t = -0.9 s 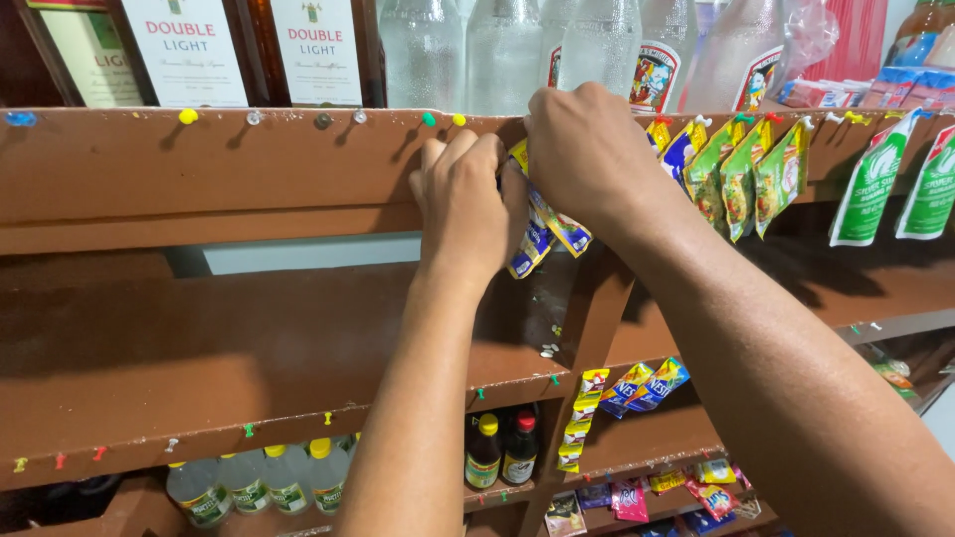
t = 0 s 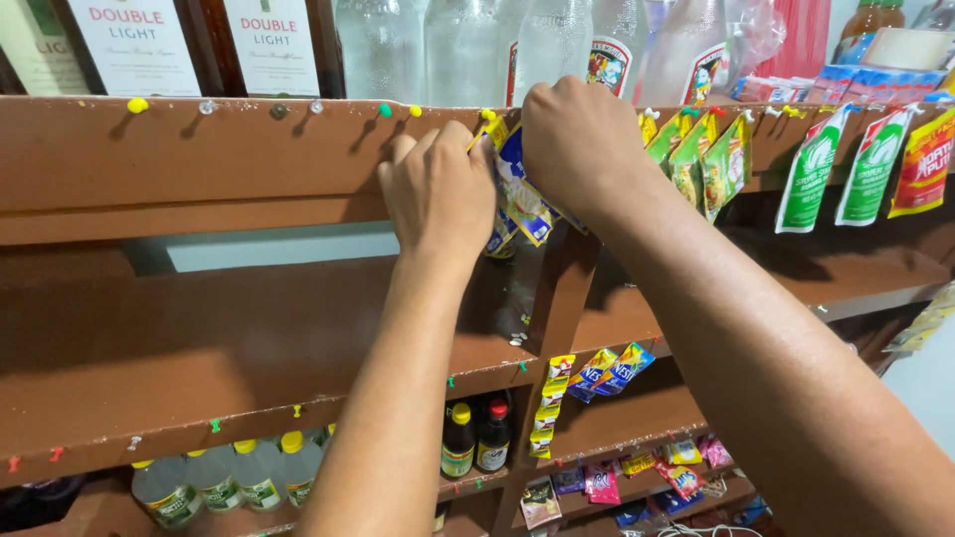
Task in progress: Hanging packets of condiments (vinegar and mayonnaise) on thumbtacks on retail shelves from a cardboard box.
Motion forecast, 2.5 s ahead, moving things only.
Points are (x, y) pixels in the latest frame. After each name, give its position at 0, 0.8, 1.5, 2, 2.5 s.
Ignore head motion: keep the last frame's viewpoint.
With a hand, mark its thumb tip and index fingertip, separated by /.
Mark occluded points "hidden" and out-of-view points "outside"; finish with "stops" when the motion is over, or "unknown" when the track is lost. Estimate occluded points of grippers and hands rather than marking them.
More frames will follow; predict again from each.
blue and yellow mayonnaise sachets: (510, 188) (526, 188) (532, 191) (534, 191) (524, 217)
left hand: (485, 143)/(468, 154) (494, 161)/(487, 160) (497, 173)/(493, 169) (500, 173)/(496, 167) (492, 187)/(480, 180)
right hand: (542, 134)/(554, 132) (552, 157)/(571, 193) (550, 112)/(562, 120) (547, 107)/(563, 119) (526, 124)/(557, 138)

